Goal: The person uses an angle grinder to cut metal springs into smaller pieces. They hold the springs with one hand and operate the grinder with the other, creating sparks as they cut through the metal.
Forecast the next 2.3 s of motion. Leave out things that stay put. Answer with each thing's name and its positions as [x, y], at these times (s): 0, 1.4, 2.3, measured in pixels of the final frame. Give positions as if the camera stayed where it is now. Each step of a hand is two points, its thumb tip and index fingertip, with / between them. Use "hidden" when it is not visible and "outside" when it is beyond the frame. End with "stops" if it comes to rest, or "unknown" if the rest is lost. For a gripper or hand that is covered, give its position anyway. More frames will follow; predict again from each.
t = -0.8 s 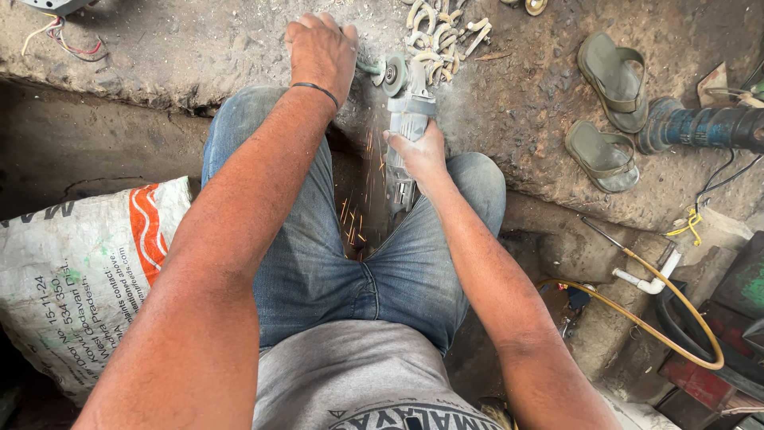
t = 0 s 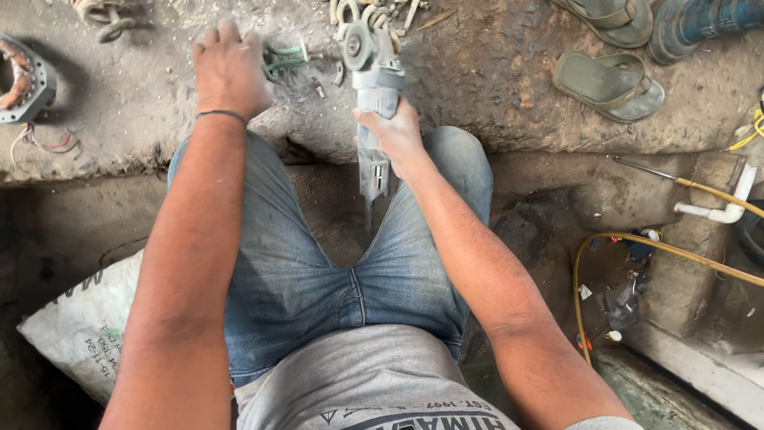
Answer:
gray angle grinder: [376, 103] [366, 109] [368, 116]
green metal spring piece: [283, 57] [311, 63] [316, 68]
left hand: [257, 77]/[254, 50] [283, 72]/[283, 63] [281, 79]/[285, 59]
right hand: [358, 112]/[371, 98] [349, 124]/[364, 108] [350, 130]/[370, 111]

